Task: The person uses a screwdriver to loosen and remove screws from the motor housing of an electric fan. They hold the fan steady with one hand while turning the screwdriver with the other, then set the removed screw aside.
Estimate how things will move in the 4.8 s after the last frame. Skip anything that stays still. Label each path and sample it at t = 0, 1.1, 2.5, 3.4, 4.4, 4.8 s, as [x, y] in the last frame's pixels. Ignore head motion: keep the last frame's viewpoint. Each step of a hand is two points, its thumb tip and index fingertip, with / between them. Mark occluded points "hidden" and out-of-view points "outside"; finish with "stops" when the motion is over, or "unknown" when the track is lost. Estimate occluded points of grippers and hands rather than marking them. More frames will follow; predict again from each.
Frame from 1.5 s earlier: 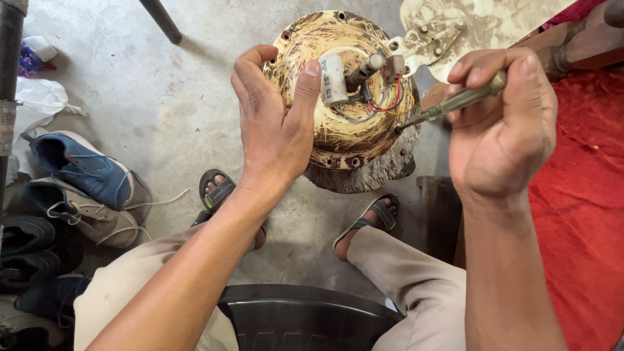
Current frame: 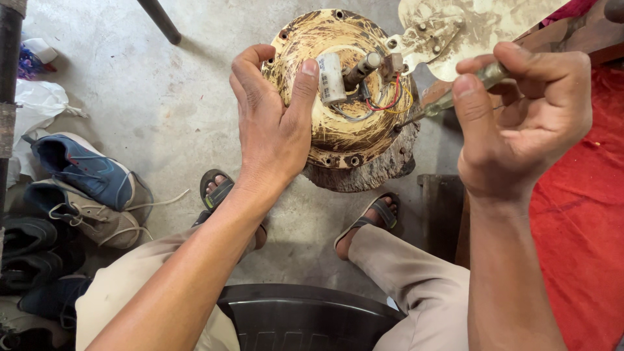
right hand: [452, 85]/[502, 72] [446, 86]/[512, 69] [452, 87]/[523, 72] [449, 83]/[509, 68] [446, 78]/[485, 55] [444, 85]/[490, 50]

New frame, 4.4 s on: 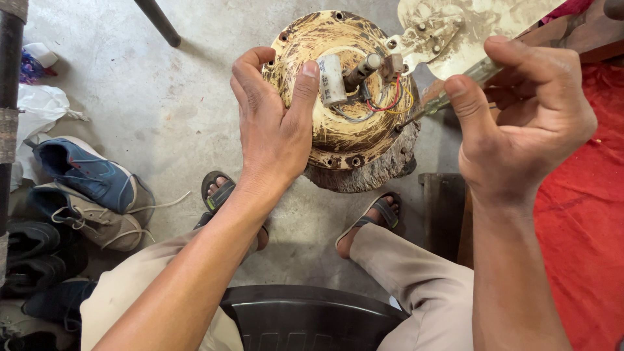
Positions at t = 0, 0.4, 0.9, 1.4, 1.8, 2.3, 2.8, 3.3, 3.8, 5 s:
right hand: [448, 77]/[487, 55] [445, 84]/[492, 50] [457, 81]/[493, 53] [447, 84]/[496, 66] [456, 83]/[498, 61] [466, 82]/[512, 65] [465, 82]/[519, 70] [455, 86]/[513, 67] [452, 85]/[508, 61] [446, 86]/[516, 64]

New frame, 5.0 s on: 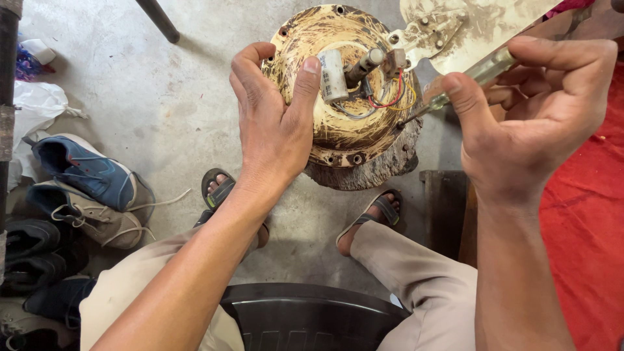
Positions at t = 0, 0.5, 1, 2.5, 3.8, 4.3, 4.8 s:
right hand: [449, 80]/[522, 56] [453, 79]/[516, 55] [451, 81]/[508, 52] [454, 83]/[509, 47] [469, 88]/[524, 61] [462, 86]/[520, 62] [468, 84]/[513, 59]

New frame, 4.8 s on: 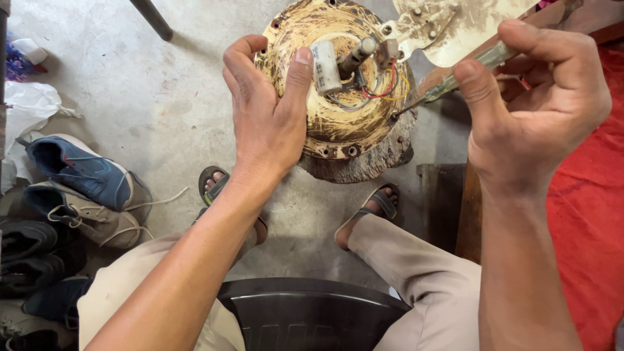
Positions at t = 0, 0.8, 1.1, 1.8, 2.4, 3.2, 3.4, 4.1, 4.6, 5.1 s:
right hand: [460, 71]/[505, 44] [467, 61]/[515, 47] [459, 71]/[513, 57] [466, 60]/[519, 47] [453, 79]/[511, 61] [468, 69]/[517, 54] [465, 74]/[519, 55] [470, 64]/[498, 50] [470, 60]/[518, 40] [471, 66]/[524, 53]

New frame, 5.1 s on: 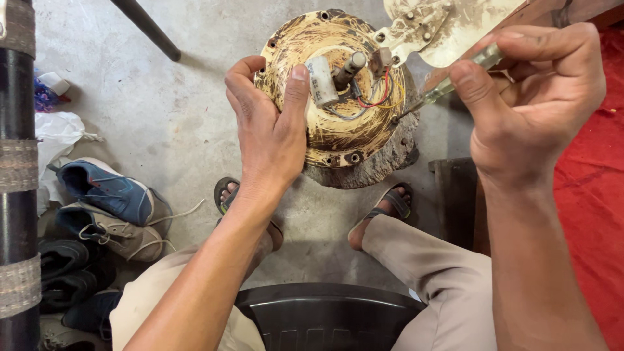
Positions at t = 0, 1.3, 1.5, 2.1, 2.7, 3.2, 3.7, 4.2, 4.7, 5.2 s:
right hand: [461, 69]/[512, 52] [461, 79]/[484, 60] [454, 68]/[489, 48] [456, 70]/[495, 48] [453, 74]/[497, 52] [462, 63]/[505, 43] [457, 73]/[504, 55] [441, 75]/[494, 51] [445, 71]/[500, 44] [455, 70]/[499, 48]

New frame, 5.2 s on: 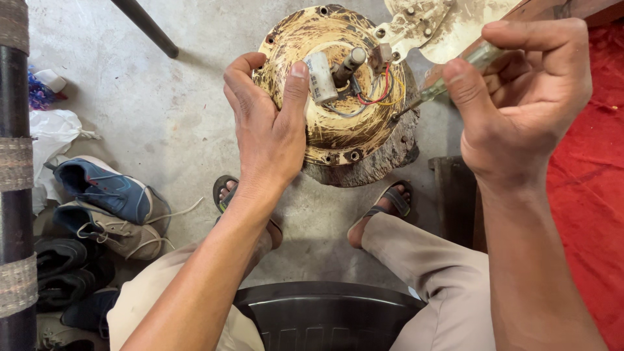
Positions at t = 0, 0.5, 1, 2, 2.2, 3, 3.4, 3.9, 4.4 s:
right hand: [456, 69]/[501, 46] [432, 80]/[501, 43] [438, 86]/[506, 44] [450, 73]/[509, 50] [463, 68]/[520, 59] [468, 61]/[509, 48] [459, 78]/[520, 57] [450, 74]/[501, 56] [462, 66]/[481, 57]

